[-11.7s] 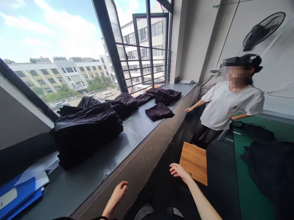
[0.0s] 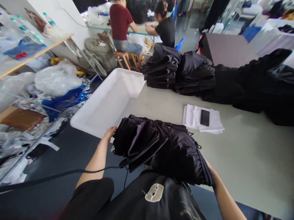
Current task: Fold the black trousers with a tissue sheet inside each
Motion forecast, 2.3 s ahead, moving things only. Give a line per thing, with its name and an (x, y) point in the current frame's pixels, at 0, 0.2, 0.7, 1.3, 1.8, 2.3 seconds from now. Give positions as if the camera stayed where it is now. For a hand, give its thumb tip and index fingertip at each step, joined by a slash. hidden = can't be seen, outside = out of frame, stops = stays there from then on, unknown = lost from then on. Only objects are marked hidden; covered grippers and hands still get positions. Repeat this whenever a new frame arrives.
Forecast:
stack of folded black trousers: (162, 149) (161, 147) (155, 151) (158, 150) stops
left hand: (117, 127)/(118, 127) (110, 135)/(113, 132) (137, 153)/(141, 147) (134, 143)/(137, 142) (137, 136)/(137, 136) unknown
right hand: (202, 147)/(200, 149) (209, 154)/(206, 156) (161, 153)/(159, 159) (132, 148)/(135, 145) (140, 156)/(142, 148) (140, 155)/(142, 150)

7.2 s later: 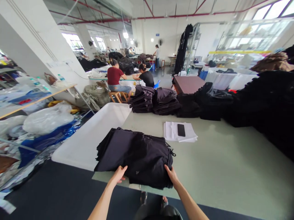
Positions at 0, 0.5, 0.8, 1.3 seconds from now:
stack of folded black trousers: (136, 157) (139, 158) stops
left hand: (125, 165)/(124, 171) (122, 176)/(120, 178) (98, 187)/(97, 190) (102, 186)/(100, 189)
right hand: (164, 164)/(167, 166) (167, 165)/(168, 169) (168, 169)/(170, 173) (162, 166)/(165, 171)

